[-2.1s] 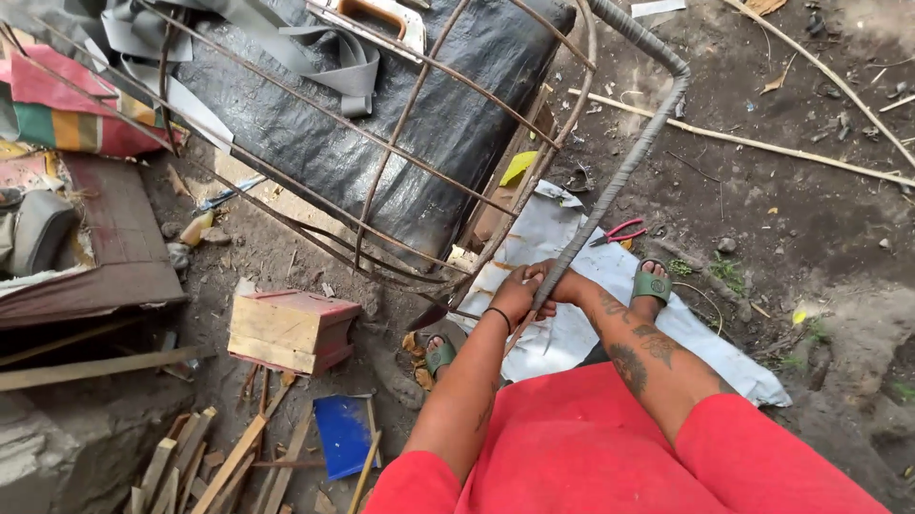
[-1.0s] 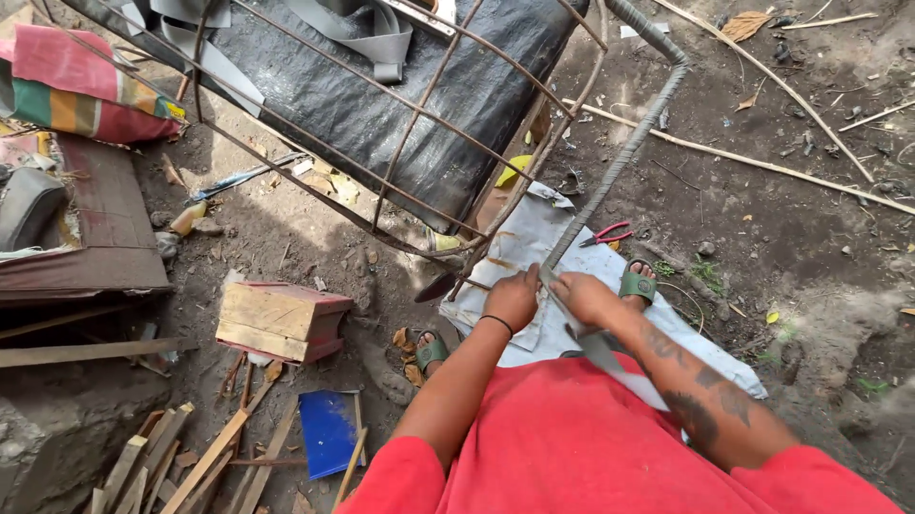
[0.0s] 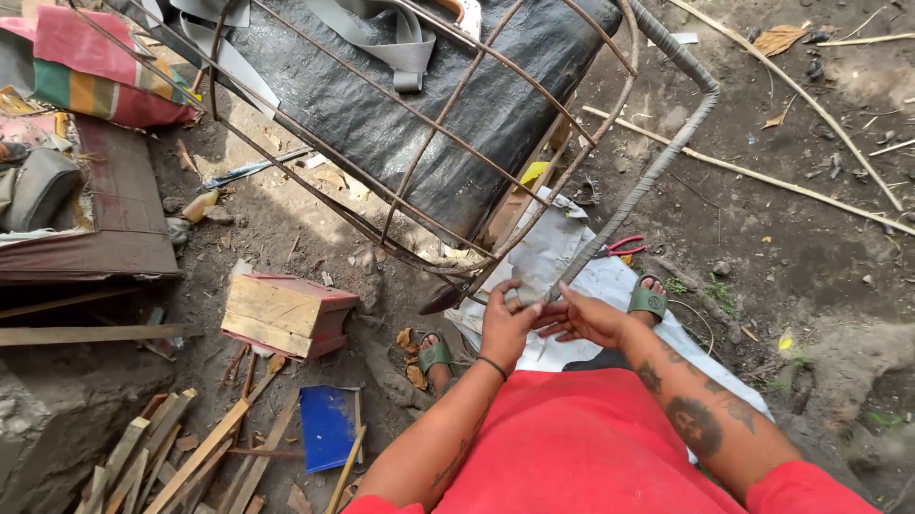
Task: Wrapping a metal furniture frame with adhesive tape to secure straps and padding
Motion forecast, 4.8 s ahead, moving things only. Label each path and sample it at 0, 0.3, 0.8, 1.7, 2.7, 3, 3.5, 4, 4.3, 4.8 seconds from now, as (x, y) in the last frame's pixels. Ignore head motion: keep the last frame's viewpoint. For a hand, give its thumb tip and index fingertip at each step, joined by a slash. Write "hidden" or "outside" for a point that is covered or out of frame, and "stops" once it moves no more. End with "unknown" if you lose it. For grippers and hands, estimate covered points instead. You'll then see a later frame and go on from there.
grey webbing strap: (540, 300) (559, 329) (555, 327) (562, 302) (523, 261) (529, 282) (607, 365) (596, 395) (587, 389) (574, 353)
left hand: (539, 305)/(521, 283) (598, 402)/(604, 400) (532, 338)/(528, 312) (540, 311)/(534, 306) (512, 272)/(500, 259) (523, 301)/(513, 263) outside (538, 328)/(524, 314) (536, 326)/(521, 315) (528, 288)/(504, 274)
right hand: (556, 283)/(533, 315) (545, 295)/(552, 313) (550, 306)/(557, 321) (563, 314)/(570, 329) (554, 321)/(555, 335) (554, 271)/(537, 310) (535, 299)/(543, 310) (555, 306)/(556, 296) (557, 314)/(552, 307) (509, 289)/(506, 290)

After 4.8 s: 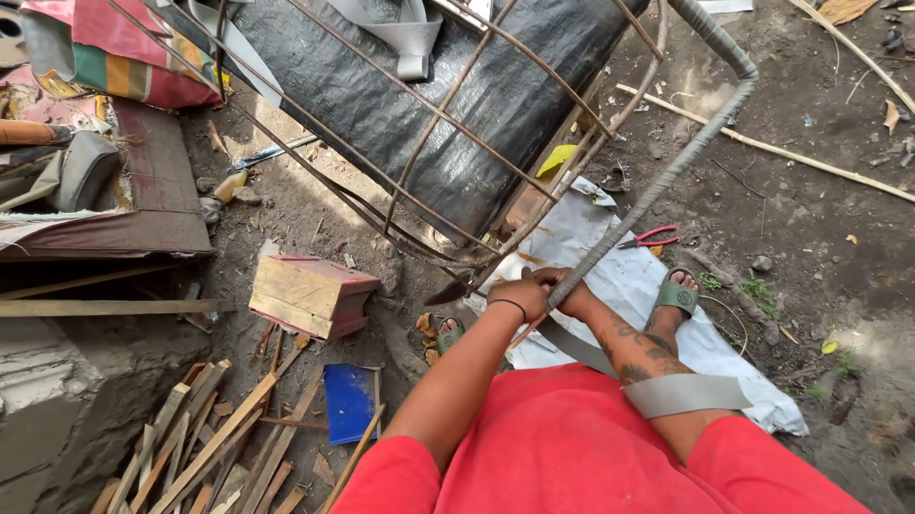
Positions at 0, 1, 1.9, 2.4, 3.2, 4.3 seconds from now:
grey webbing strap: (593, 356) (531, 287) (591, 440) (521, 289) (557, 351) (522, 284)
left hand: (547, 287)/(524, 270) (548, 299)/(539, 264) (532, 330)/(526, 317) (544, 295)/(513, 302) (576, 398)/(573, 395) (543, 289)/(515, 302)
right hand: (529, 286)/(526, 286) (582, 312)/(554, 337) (559, 341)/(562, 349) (519, 284)/(516, 284) (552, 303)/(559, 313) (515, 279)/(513, 277)

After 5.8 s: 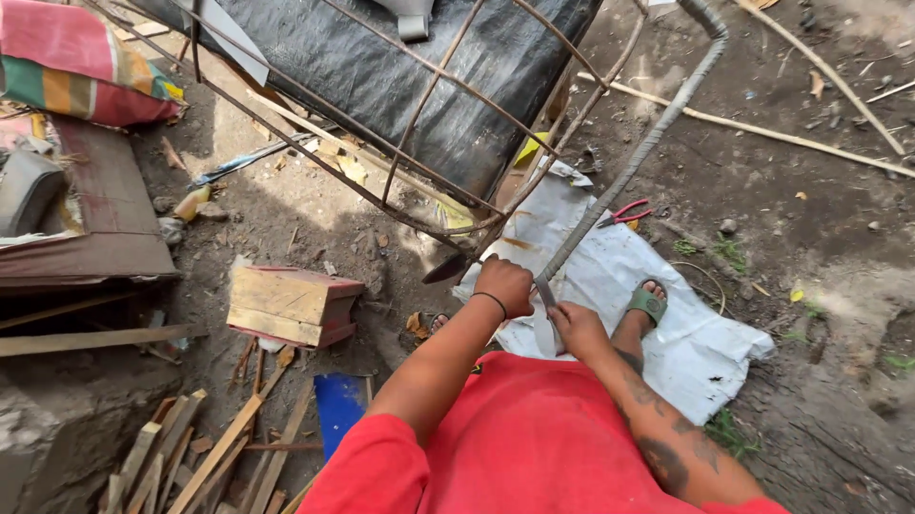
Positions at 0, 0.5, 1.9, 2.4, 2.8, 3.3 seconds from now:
grey webbing strap: (549, 307) (525, 262) (541, 321) (534, 295) stops
left hand: (528, 297)/(518, 290) (536, 267)/(522, 278) (536, 301)/(521, 287) (530, 296)/(512, 292) (523, 296)/(510, 291) (521, 297)/(507, 293)
right hand: (547, 307)/(551, 316) (517, 261)/(509, 258) (544, 288)/(549, 302) (527, 294)/(534, 305) stops

